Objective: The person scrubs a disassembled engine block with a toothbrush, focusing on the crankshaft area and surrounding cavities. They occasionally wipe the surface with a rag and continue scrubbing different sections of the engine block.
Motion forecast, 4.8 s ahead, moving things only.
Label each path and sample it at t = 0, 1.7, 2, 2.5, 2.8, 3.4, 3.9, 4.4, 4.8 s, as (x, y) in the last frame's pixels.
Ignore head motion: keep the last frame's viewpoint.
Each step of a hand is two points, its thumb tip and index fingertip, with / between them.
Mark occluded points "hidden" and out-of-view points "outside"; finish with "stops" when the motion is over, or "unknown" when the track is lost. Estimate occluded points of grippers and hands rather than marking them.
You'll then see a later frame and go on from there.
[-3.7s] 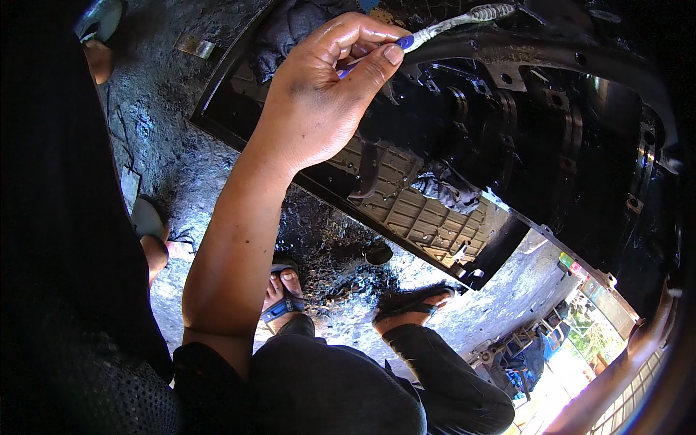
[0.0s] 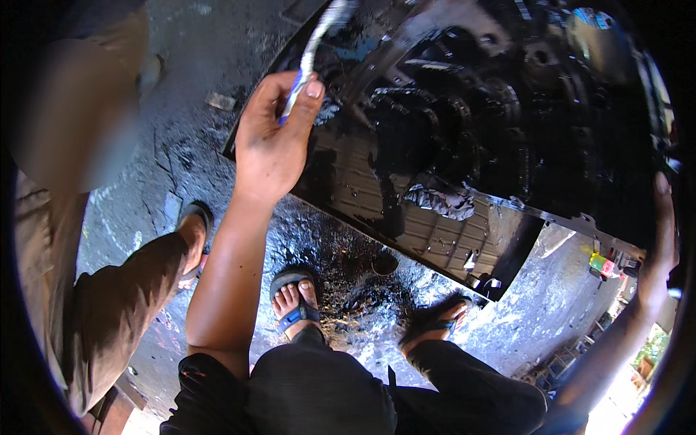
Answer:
right hand: (657, 199)/(676, 163) (657, 200)/(664, 163) (650, 194)/(658, 162) (642, 216)/(673, 184) (646, 189)/(669, 176) (646, 185)/(664, 188) (648, 163)/(658, 155) (647, 174)/(658, 167) (646, 169)/(657, 166)

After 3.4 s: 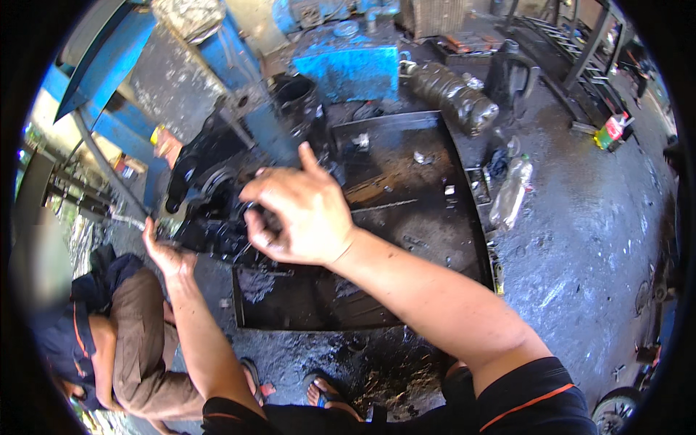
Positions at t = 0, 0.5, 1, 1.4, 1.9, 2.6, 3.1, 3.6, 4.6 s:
left hand: (146, 218)/(168, 202) (187, 197)/(206, 196) (180, 189)/(193, 210) (196, 188)/(191, 202) (200, 184)/(196, 201) (202, 183)/(200, 205) (201, 184)/(200, 204) (200, 183)/(199, 205) (176, 196)/(185, 217)
right hand: (253, 214)/(249, 198) (356, 108)/(359, 81) (358, 119)/(350, 98) (347, 123)/(346, 103) (354, 121)/(352, 106) (338, 130)/(332, 120) (340, 128)/(334, 119) (336, 128)/(331, 119) (324, 140)/(323, 135)

